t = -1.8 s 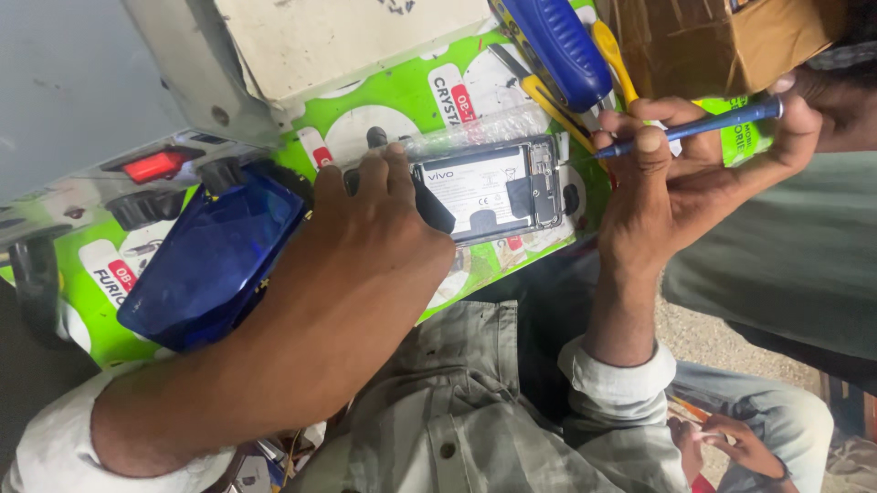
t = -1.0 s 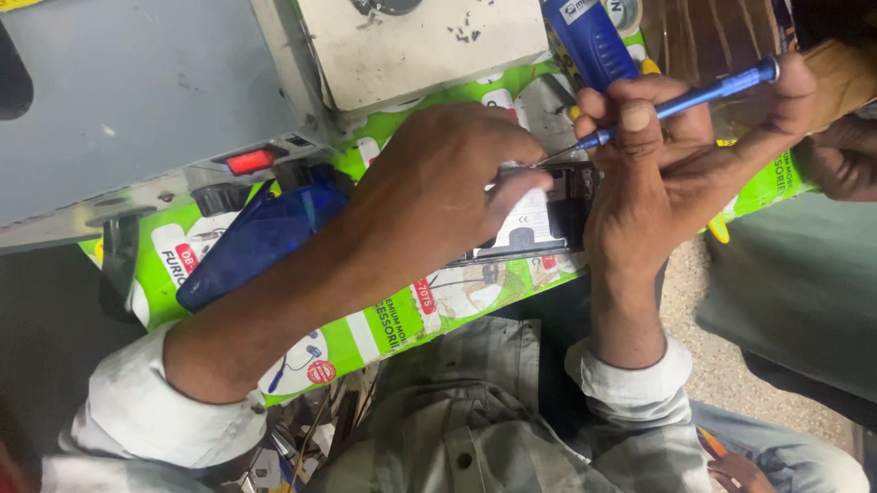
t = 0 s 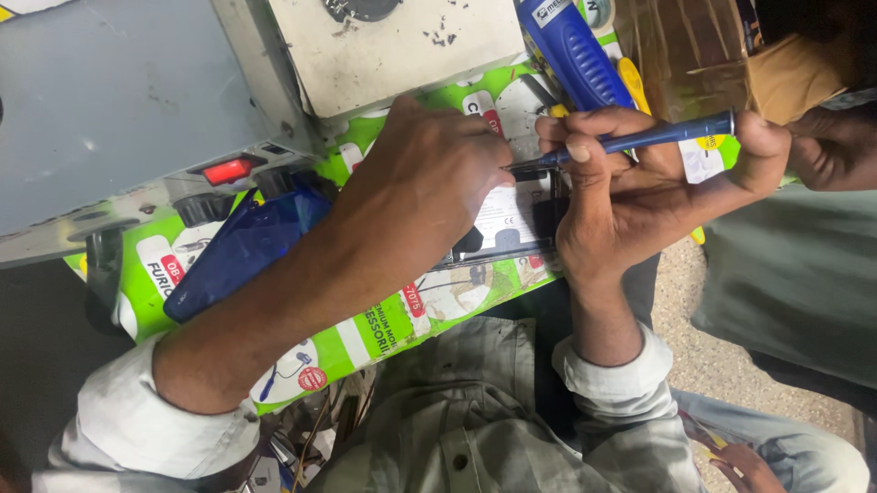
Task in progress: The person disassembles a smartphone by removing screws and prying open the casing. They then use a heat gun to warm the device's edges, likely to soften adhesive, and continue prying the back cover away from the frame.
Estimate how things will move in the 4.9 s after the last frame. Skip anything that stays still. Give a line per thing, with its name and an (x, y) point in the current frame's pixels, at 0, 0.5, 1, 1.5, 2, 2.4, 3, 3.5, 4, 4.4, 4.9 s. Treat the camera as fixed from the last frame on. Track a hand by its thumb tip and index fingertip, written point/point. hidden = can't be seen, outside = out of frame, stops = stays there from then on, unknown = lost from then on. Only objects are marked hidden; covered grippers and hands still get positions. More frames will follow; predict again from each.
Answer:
blue precision screwdriver: (623, 142) (635, 138) (722, 171) (682, 196) (655, 219) (650, 196) (673, 210) (678, 214) (681, 221) (769, 228) (691, 227)
left hand: (504, 184)/(496, 179) (473, 177)/(485, 189) (462, 178)/(490, 160) (410, 110)/(452, 46) (397, 98)/(421, 49) (399, 112)/(437, 48) (550, 283)/(573, 195) (547, 274)/(571, 192) (547, 275)/(583, 193) (544, 274)/(584, 188) (549, 281)/(580, 191)
right hand: (578, 131)/(727, 134) (597, 128)/(750, 125) (683, 145)/(829, 180) (642, 183)/(774, 201) (611, 205)/(713, 225) (633, 211)/(725, 202) (668, 212)/(766, 217) (662, 216)/(769, 220) (710, 211)/(825, 223) (771, 212)/(870, 250) (683, 218)/(784, 245)

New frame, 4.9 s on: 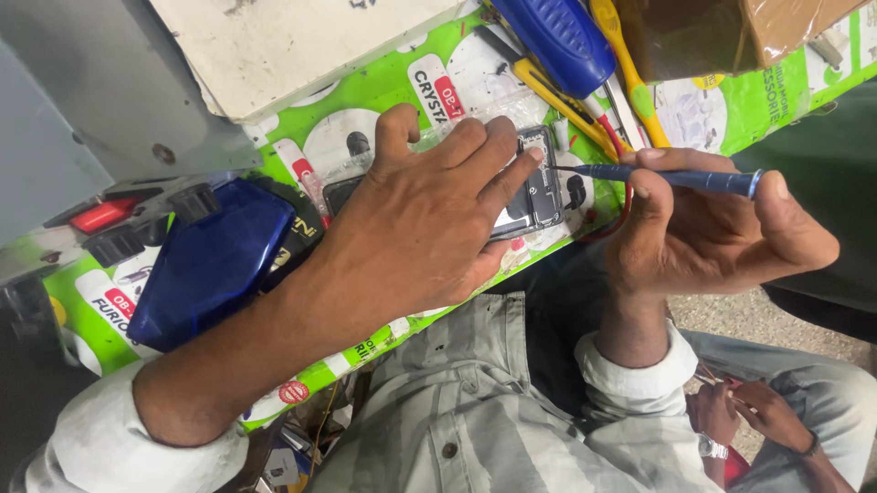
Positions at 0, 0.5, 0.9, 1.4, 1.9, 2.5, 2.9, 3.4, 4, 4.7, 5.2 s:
blue precision screwdriver: (660, 177) (623, 182) (629, 143) outside outside outside outside outside outside outside outside
left hand: (506, 257)/(527, 149) (505, 243)/(517, 144) (487, 231)/(504, 178) (540, 379)/(535, 354) (550, 355)/(540, 331) (541, 362)/(539, 330) (540, 364)/(540, 331) (522, 317)/(505, 304) (378, 6)/outside (325, 37)/outside (331, 33)/outside
right hand: (651, 167)/(771, 187) (609, 190)/(717, 183) (600, 148)/(743, 140) outside outside outside outside outside outside outside outside

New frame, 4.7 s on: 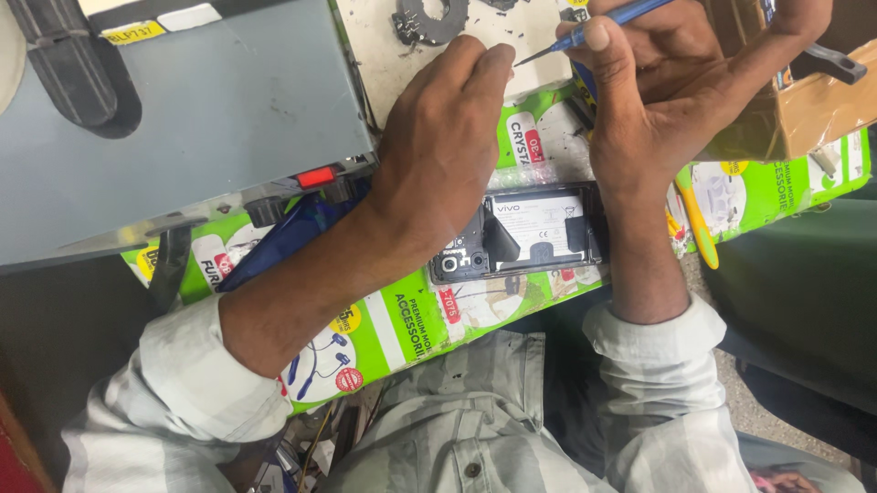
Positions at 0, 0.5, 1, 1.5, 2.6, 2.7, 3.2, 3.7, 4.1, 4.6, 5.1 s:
blue precision screwdriver: (623, 15) (623, 13) (619, 20) (623, 21) (758, 166) (734, 198) (692, 190) (662, 206) (670, 194) (687, 185) (683, 186)
left hand: (484, 100)/(506, 55) (488, 98)/(506, 41) (479, 106)/(503, 59) (494, 92)/(508, 64) (476, 106)/(494, 72) (483, 101)/(495, 76) (497, 92)/(501, 84) (479, 101)/(509, 43) (477, 102)/(547, 28) (593, 281)/(605, 177) (584, 284)/(586, 178)
right hand: (604, 27)/outside (601, 28)/outside (596, 56)/outside (593, 45)/outside (731, 145)/outside (707, 180)/(842, 201) (659, 185)/(782, 187) (616, 209)/(721, 208) (644, 205)/(722, 185) (659, 197)/(744, 178) (656, 192)/(750, 175)

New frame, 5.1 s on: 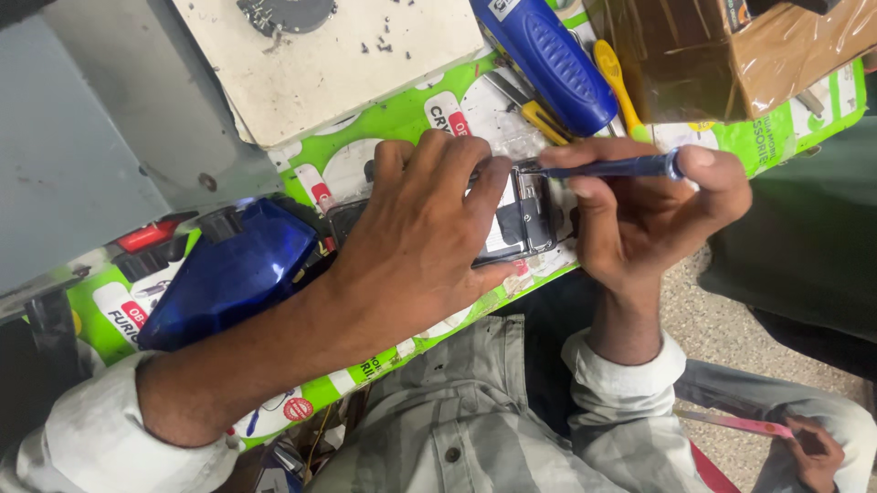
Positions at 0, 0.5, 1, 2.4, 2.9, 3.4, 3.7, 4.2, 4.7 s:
blue precision screwdriver: (607, 168) (616, 167) (621, 164) (622, 176) (631, 148) (622, 152) (613, 163) (620, 171) (610, 167)
right hand: (583, 175)/(677, 153) (570, 172)/(700, 162) (582, 168)/(699, 161) (586, 177)/(713, 178) (597, 151)/(712, 141) (587, 163)/(692, 154) (576, 169)/(682, 163) (586, 170)/(693, 172) (574, 170)/(672, 171)

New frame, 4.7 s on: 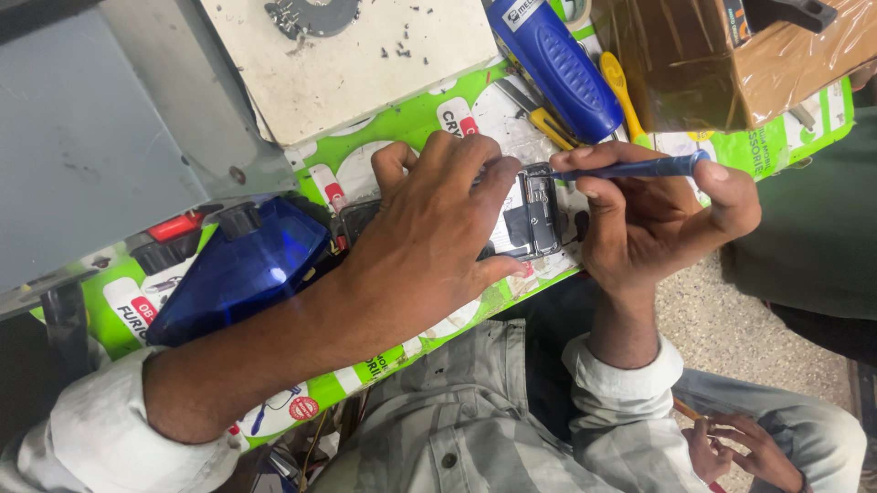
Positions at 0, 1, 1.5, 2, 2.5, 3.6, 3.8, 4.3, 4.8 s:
blue precision screwdriver: (626, 170) (610, 175) (605, 176) (606, 181) (608, 186) (602, 189) (592, 183) (598, 165) (530, 12)
left hand: (525, 284)/(515, 167) (521, 284)/(508, 172) (521, 284)/(507, 171) (523, 285)/(509, 173) (522, 285)/(512, 174) (521, 284)/(507, 172) (517, 277)/(504, 171) (512, 277)/(497, 175) (507, 280)/(488, 194)
right hand: (589, 171)/(688, 174) (587, 184)/(680, 176) (587, 186)/(678, 170) (584, 181)/(679, 178) (581, 185)/(693, 182) (561, 183)/(657, 189) (549, 178)/(648, 174) (560, 168)/(669, 160) (497, 36)/outside

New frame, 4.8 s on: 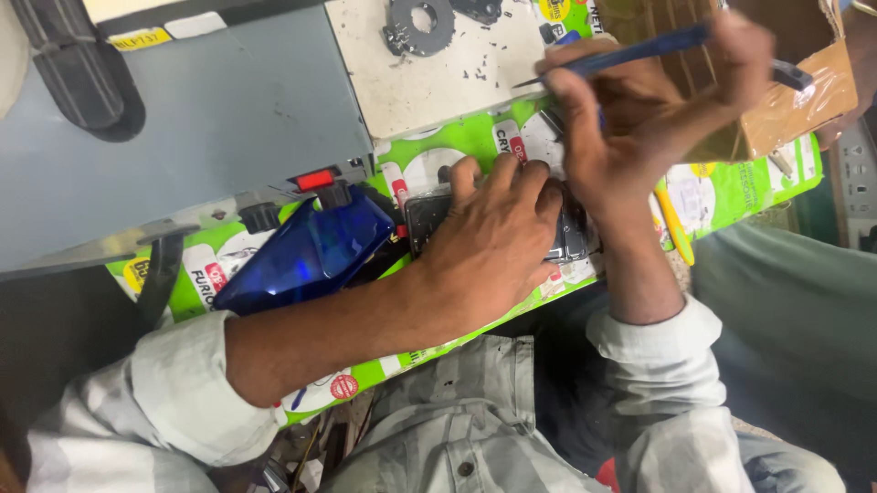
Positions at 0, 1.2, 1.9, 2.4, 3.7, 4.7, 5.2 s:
blue precision screwdriver: (619, 56) (673, 217) (671, 214) (646, 240) (655, 235) (668, 221) (515, 25)
left hand: (551, 279)/(543, 202) (555, 272)/(571, 205) (555, 269)/(572, 201) (552, 271)/(563, 203) (535, 272)/(560, 237) (519, 276)/(562, 247) (514, 268)/(565, 241)
right hand: (582, 72)/(714, 42) (640, 212)/(762, 215) (634, 216)/(759, 219) (617, 242)/(704, 248) (635, 237)/(725, 235) (626, 205)/(751, 198) (546, 6)/outside

